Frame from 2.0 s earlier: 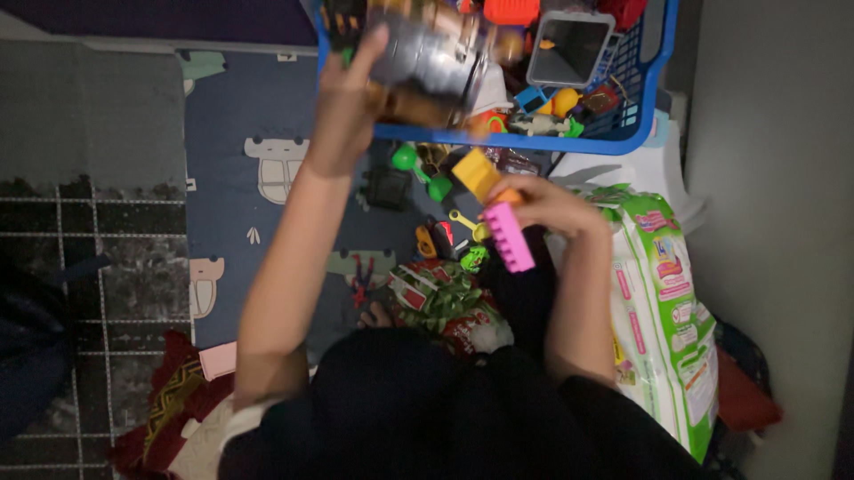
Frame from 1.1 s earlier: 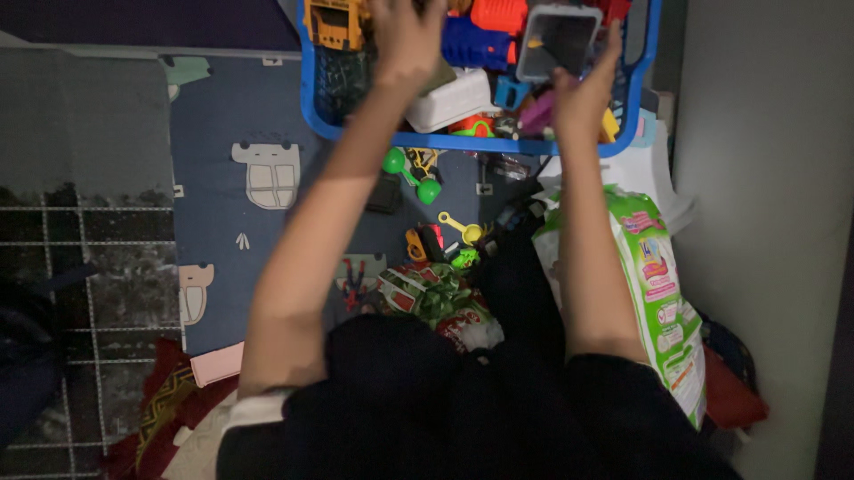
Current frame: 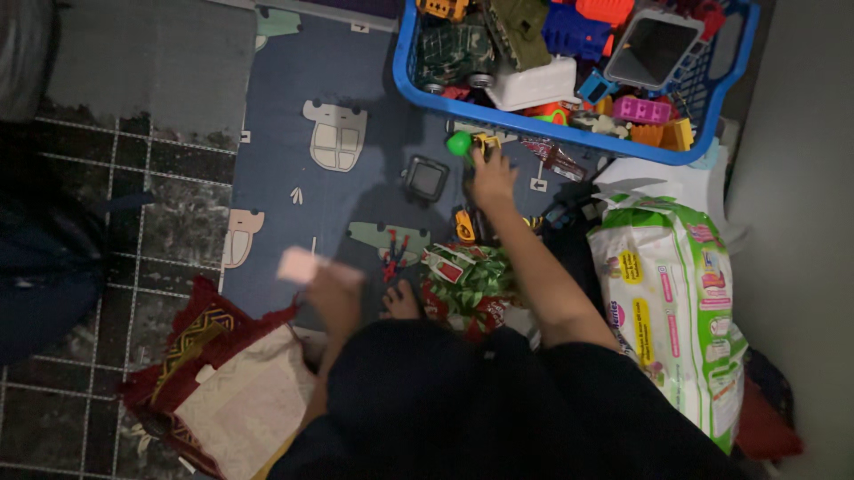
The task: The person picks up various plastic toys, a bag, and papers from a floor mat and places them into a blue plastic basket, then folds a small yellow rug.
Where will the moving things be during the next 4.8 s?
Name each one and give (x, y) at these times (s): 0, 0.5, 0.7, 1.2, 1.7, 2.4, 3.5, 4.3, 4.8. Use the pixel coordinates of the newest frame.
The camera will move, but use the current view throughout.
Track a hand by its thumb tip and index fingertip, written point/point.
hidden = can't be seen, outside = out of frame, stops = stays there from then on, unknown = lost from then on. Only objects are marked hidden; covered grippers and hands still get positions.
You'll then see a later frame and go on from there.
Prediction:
flat pink case: (318, 271) (389, 220) (401, 222) (402, 213) (422, 203) (433, 204) (551, 94) (742, 26) (628, 63)
green dumbbell rattle: (468, 152) (472, 159) (475, 156) (497, 172) (665, 97) (703, 22) (790, 75) stops
dark square toy lid: (424, 177) (436, 184) (454, 184) (463, 194) (568, 123) hidden hidden hidden hidden
gray toy trash bin: (653, 51) (653, 51) (653, 51) (653, 51) (653, 51) (653, 51) (678, 26) (682, 38) (711, 55)
black and orange toy car: (470, 224) (470, 224) (470, 224) (470, 224) (470, 224) (470, 224) (470, 224) (487, 225) (496, 227)
left hand: (360, 275)/(323, 264) (430, 231)/(393, 203) (427, 228)/(410, 197) (432, 240)/(404, 194) (439, 228)/(408, 191) (437, 215)/(427, 177) (533, 106)/(533, 103) (516, 230)/(519, 198) (497, 233)/(510, 206)
right hand: (468, 181)/(472, 143) (453, 184)/(480, 137) (470, 177)/(485, 143) (493, 180)/(498, 166) (638, 116)/(654, 93) outside/(723, 2) (660, 37)/(692, 15) (704, 40)/(740, 27) (623, 117)/(637, 117)

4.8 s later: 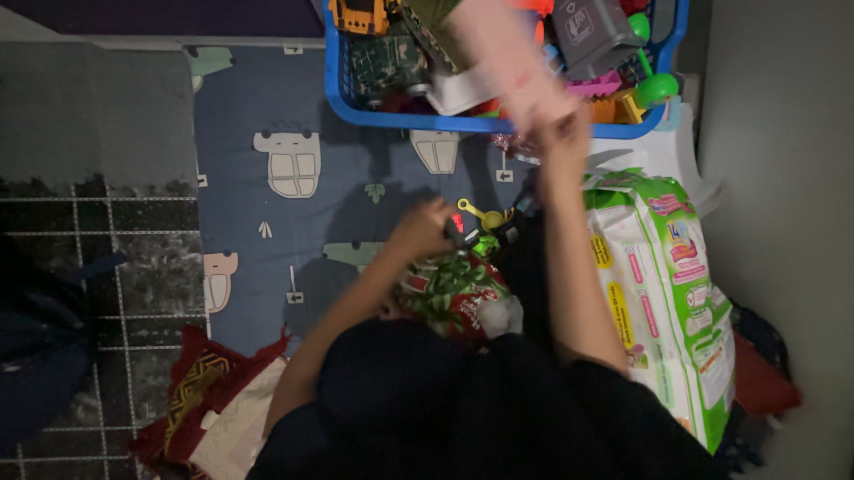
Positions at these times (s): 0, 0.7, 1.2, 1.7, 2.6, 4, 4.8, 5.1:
black and orange toy car: (451, 229) (392, 84) (360, 61) (374, 68) stops
yellow plastic scoop: (483, 213) (481, 211) (480, 217) (475, 225) (538, 106) (522, 106) stops
red and green nappy bag: (456, 293) (456, 293) (456, 293) (456, 293) (446, 288) (331, 196) stops
lime green toy vehicle: (486, 244) hidden hidden hidden hidden (444, 205) (574, 36) (573, 38)
small blue toy: hidden hidden hidden hidden hidden (423, 167) (471, 144) (425, 45)
left hand: (447, 238)/(454, 210) (394, 106)/(370, 64) (380, 94)/(345, 62) (409, 87)/(366, 42) (460, 256)/(464, 253) (409, 183)/(409, 170) (466, 158)/(467, 129) (457, 107)/(451, 50)
right hand: (535, 108)/(550, 105) (444, 232)/(469, 191) (457, 223)/(470, 200) (468, 217)/(486, 210) (509, 148)/(545, 118) (433, 225)/(455, 195) (556, 67)/(609, 36) (496, 196)/(534, 180)

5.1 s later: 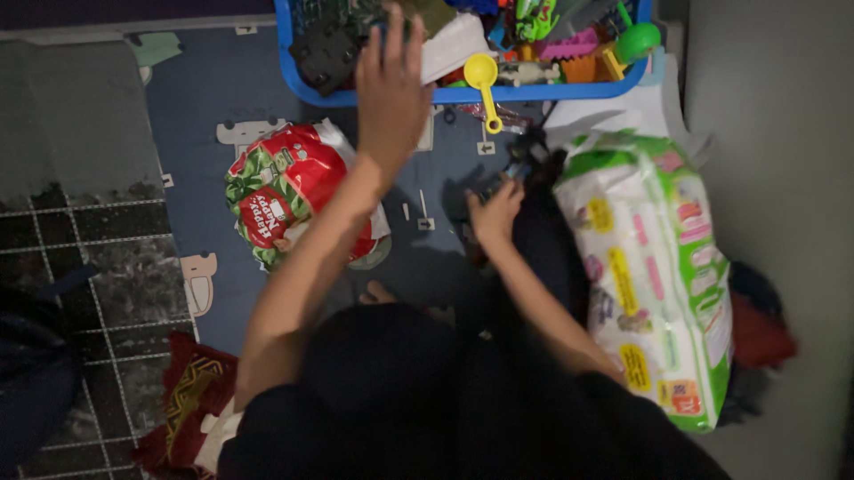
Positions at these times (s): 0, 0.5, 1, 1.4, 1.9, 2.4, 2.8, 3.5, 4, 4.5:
black toy truck with yellow wheels: (528, 160) (567, 134) (558, 142) (531, 143) (495, 187) (531, 101) (595, 3) (605, 1) stops
small flat red toy: hidden (498, 250) (485, 236) (454, 187) (465, 88) (484, 60) hidden hidden hidden hidden
shiny foil wrapper: (502, 119) (502, 119) (502, 119) (502, 119) (502, 119) (502, 119) (502, 119) (471, 119) (449, 185) (449, 185)
left hand: (432, 92)/(417, 30) (490, 259)/(501, 234) (480, 243)/(486, 231) (432, 181)/(431, 176) (443, 101)/(442, 37) (458, 68)/(437, 30) (463, 80)/(444, 20) stops
right hand: (483, 182)/(521, 162) (530, 160)/(553, 127) (547, 142)/(590, 130) (504, 169)/(540, 135) (465, 206)/(506, 169) (502, 155)/(547, 86) (540, 40)/outside (461, 164)/(469, 126) (523, 119)/(540, 110) (524, 169)/(538, 158)

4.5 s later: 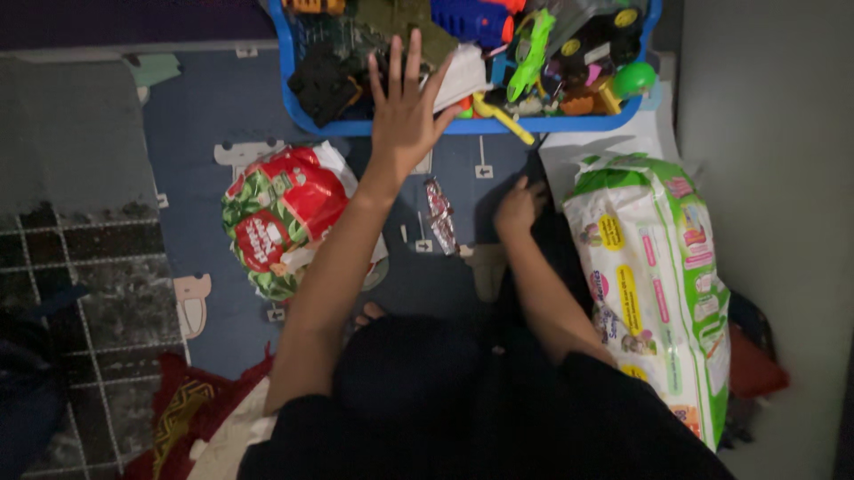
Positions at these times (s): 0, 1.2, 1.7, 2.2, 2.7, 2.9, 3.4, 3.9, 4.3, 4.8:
blue plastic basket: (463, 53) (463, 53) (463, 53) (463, 53) (463, 53) (463, 53) outside outside outside outside
green and white diaper pack: (650, 293) (650, 293) (662, 303) (673, 297) (656, 399) (620, 383) (657, 315) (633, 314) (615, 312) (593, 311)
left hand: (462, 104)/(451, 49) (457, 110)/(449, 55) (452, 120)/(444, 54) (478, 177)/(480, 111) (445, 111)/(457, 90) (449, 109)/(453, 98) (444, 80)/(455, 67) (442, 18)/(447, 9) (438, 1)/outside (444, 22)/outside
right hand: (518, 189)/(531, 179) (499, 220)/(523, 200) (554, 252)/(585, 220) (747, 340)/(737, 334) (691, 400)/(696, 389) (635, 317)/(643, 301) (581, 56)/(594, 51) (563, 19)/(568, 25) (531, 125)/(565, 98) (581, 310)/(609, 278)

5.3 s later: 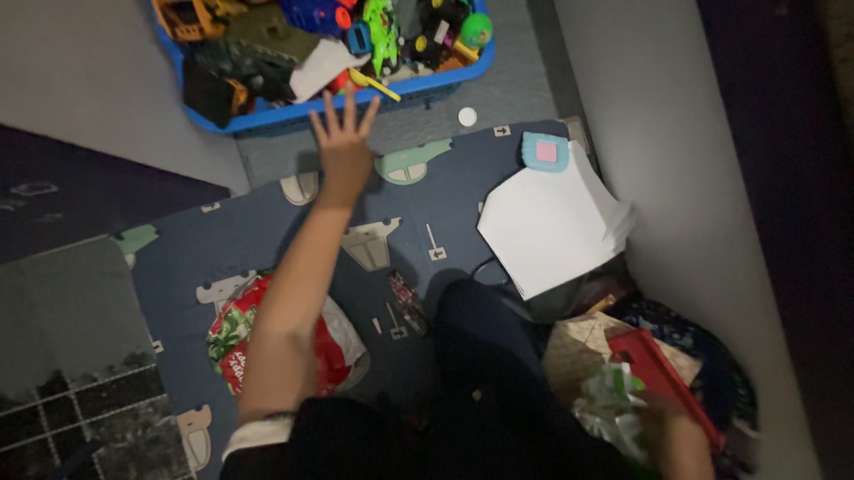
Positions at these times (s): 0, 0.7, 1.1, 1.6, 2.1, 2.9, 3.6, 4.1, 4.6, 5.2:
blue plastic basket: (320, 29) (352, 230) stops
red and green nappy bag: (286, 336) (286, 336) (286, 336) (286, 336) (286, 336) (286, 336) (283, 352) (457, 230) (450, 220) (493, 85)
green and white diaper pack: (614, 411) (676, 451) (580, 343) (593, 341) (471, 247) (449, 256) (507, 202) (668, 179) (582, 8) outside
long red plastic toy: (664, 387) (664, 387) (664, 387) (645, 341) (604, 264) hidden hidden hidden outside outside
left hand: (358, 137)/(379, 94) (559, 386)/(593, 277) (489, 309)/(497, 230) (470, 289)/(490, 272) (392, 233)/(391, 198) (379, 267)/(372, 227) (309, 333)/(311, 319) (418, 213)/(420, 198) (417, 219)/(415, 202) (384, 93)/(397, 65)
right hand: (639, 416)/(634, 397) (788, 369)/(805, 359) (736, 386)/(802, 365) (631, 387)/(691, 369) (624, 298)/(644, 290) (488, 89)/(475, 79) (594, 238)/(606, 230) outside outside (595, 124)/(623, 84)

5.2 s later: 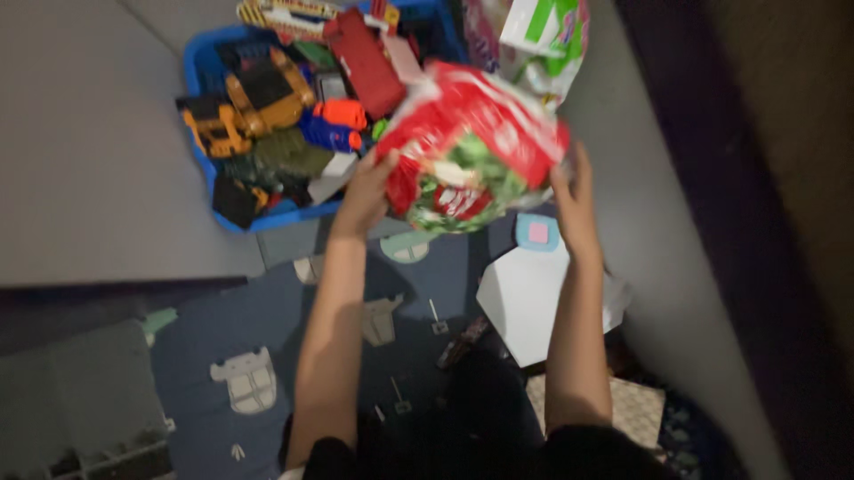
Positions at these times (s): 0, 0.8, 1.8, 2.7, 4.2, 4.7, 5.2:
red and green nappy bag: (472, 149) outside outside hidden hidden hidden hidden
green and white diaper pack: (531, 40) (517, 28) (574, 108) stops
white paper sheets: (536, 300) (536, 300) (536, 300) (554, 296) (436, 276) (435, 273) (435, 288)
black handbag: (623, 352) (623, 352) (623, 352) (623, 352) (595, 372) (580, 478) outside
left hand: (401, 156)/(409, 143) (535, 79)/(501, 26) (562, 99)/(519, 54) (520, 302)/(500, 284) (423, 284)/(417, 268) (424, 279)/(418, 262) (430, 286)/(428, 277)
right hand: (549, 171)/(566, 148) outside (562, 90)/(627, 54) (574, 316)/(600, 329) (612, 391)/(644, 393) outside outside

